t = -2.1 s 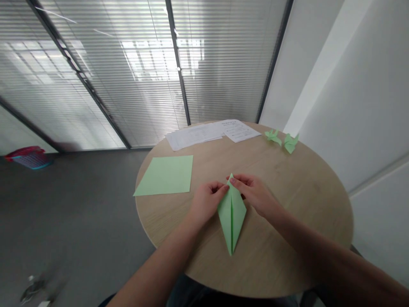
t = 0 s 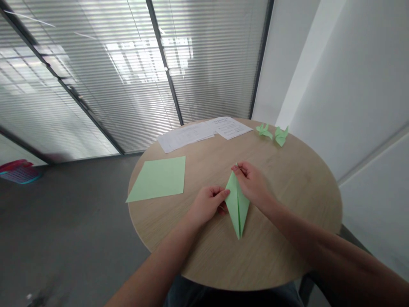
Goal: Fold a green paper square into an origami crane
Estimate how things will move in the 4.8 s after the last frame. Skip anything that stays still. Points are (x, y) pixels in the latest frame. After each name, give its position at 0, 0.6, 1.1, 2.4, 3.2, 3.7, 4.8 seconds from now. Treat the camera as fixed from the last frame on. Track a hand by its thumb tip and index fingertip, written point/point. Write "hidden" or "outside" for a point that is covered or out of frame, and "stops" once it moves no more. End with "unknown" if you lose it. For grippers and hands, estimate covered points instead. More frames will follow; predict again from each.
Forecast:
partly folded green origami paper: (238, 200) (223, 186) (219, 183) (230, 203) (228, 199) (230, 207) (231, 209)
left hand: (233, 190)/(228, 203) (220, 181)/(220, 191) (220, 184)/(220, 189) (210, 198)/(200, 213) (205, 195)/(201, 211) (210, 206)/(207, 216) (231, 247)/(234, 221)
right hand: (233, 167)/(233, 173) (226, 177)/(227, 190) (220, 185)/(223, 197) (245, 207)/(260, 213) (243, 202)/(252, 207) (243, 205)/(235, 200) (241, 206)/(234, 202)

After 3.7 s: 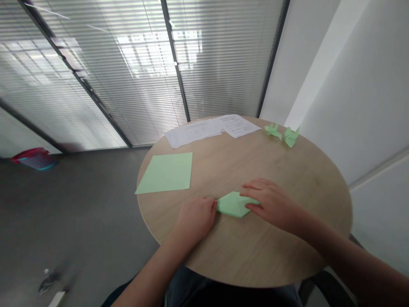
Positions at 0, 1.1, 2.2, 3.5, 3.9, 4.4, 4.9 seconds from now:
partly folded green origami paper: (235, 204) (236, 206) (234, 205) (238, 210) (239, 211) (239, 211) (241, 212)
left hand: (215, 202)/(212, 211) (235, 243)/(239, 218) (227, 205)/(223, 201) (227, 206)/(227, 205) (228, 206)/(230, 204) (229, 208)/(231, 207) (234, 213)/(237, 211)
right hand: (248, 203)/(241, 197) (247, 204)/(239, 199) (241, 205)/(235, 189) (239, 201)/(243, 203) (239, 201)/(241, 203) (245, 203)/(245, 207) (247, 205)/(243, 211)

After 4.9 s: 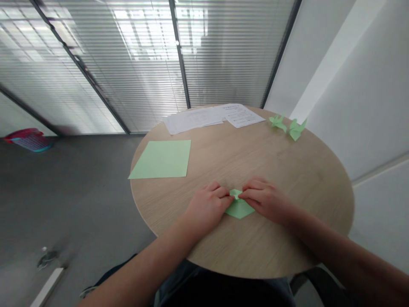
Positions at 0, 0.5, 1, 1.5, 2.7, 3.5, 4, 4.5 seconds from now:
left hand: (230, 204)/(233, 202) (231, 206)/(234, 203) (233, 208)/(236, 204) (232, 208)/(234, 204) (232, 209)/(234, 205) (231, 207)/(233, 203) (217, 201)/(214, 204) (232, 215)/(238, 204)
right hand: (244, 197)/(239, 202) (246, 197)/(240, 204) (247, 201)/(242, 205) (247, 201)/(242, 205) (253, 195)/(251, 201) (251, 203)/(250, 196) (250, 207)/(239, 200) (251, 207)/(239, 200)

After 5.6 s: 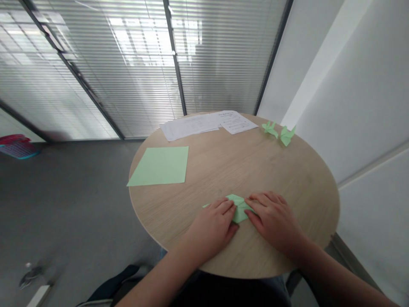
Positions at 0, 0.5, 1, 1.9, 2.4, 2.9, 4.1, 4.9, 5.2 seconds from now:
left hand: (237, 226)/(238, 210) (236, 224)/(237, 217) (235, 225)/(239, 221) (228, 216)/(236, 217) (230, 224)/(237, 220) (230, 228)/(240, 219) (231, 233)/(238, 219) stops
right hand: (248, 210)/(244, 204) (243, 222)/(240, 220) (244, 222)/(238, 223) (241, 212)/(245, 219) (241, 211)/(245, 218) (242, 210)/(245, 218) (246, 210)/(251, 216) (254, 213)/(248, 200) (266, 212)/(253, 207)

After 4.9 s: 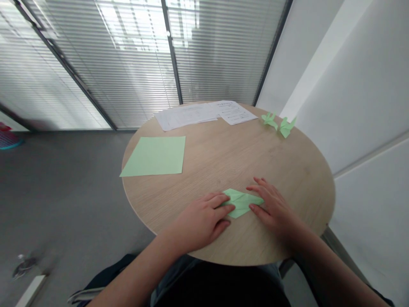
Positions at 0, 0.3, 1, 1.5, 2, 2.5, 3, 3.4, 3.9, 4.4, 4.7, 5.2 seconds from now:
partly folded green origami paper: (235, 203) (235, 203) (232, 204) (230, 202) (231, 204) (232, 204) (233, 203) (231, 164) (229, 148) (229, 160) (231, 163) (228, 191)
left hand: (229, 223)/(236, 210) (229, 223)/(236, 210) (226, 222)/(223, 220) (212, 215)/(210, 213) (223, 206)/(227, 194) (225, 205)/(228, 203) (224, 203)/(225, 199) (224, 188)/(226, 186) (233, 153)/(235, 156) (229, 161)/(231, 160) (229, 166)/(232, 165) (221, 186)/(223, 183)
right hand: (252, 203)/(246, 191) (264, 203)/(251, 197) (246, 218)/(238, 212) (245, 215)/(238, 214) (246, 208)/(239, 209) (238, 197)/(236, 192) (240, 207)/(230, 189) (237, 179)/(237, 171) (235, 166)/(227, 164) (233, 164)/(233, 157) (232, 167)/(232, 165) (232, 190)/(228, 186)

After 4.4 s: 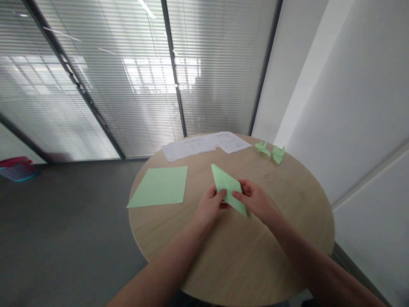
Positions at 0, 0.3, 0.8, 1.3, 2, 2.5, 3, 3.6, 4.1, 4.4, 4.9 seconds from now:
partly folded green origami paper: (228, 188) (230, 191) (230, 220) (229, 220) (231, 228) stops
left hand: (228, 189)/(231, 189) (229, 194)/(232, 193) (222, 215)/(224, 211) (221, 215)/(224, 212) (224, 223)/(226, 220) (225, 224)/(226, 227) (224, 227)/(224, 229) (227, 234)/(230, 225) (227, 234)/(230, 226) (227, 233)/(230, 226) (216, 229)/(219, 218)
right hand: (232, 193)/(232, 185) (232, 195)/(232, 193) (234, 219)/(229, 215) (228, 211)/(231, 214) (233, 217)/(235, 220) (238, 220)/(234, 226) (238, 221)/(232, 227) (239, 223)/(232, 227) (236, 220)/(232, 223) (246, 222)/(241, 224) (246, 226)/(240, 221)

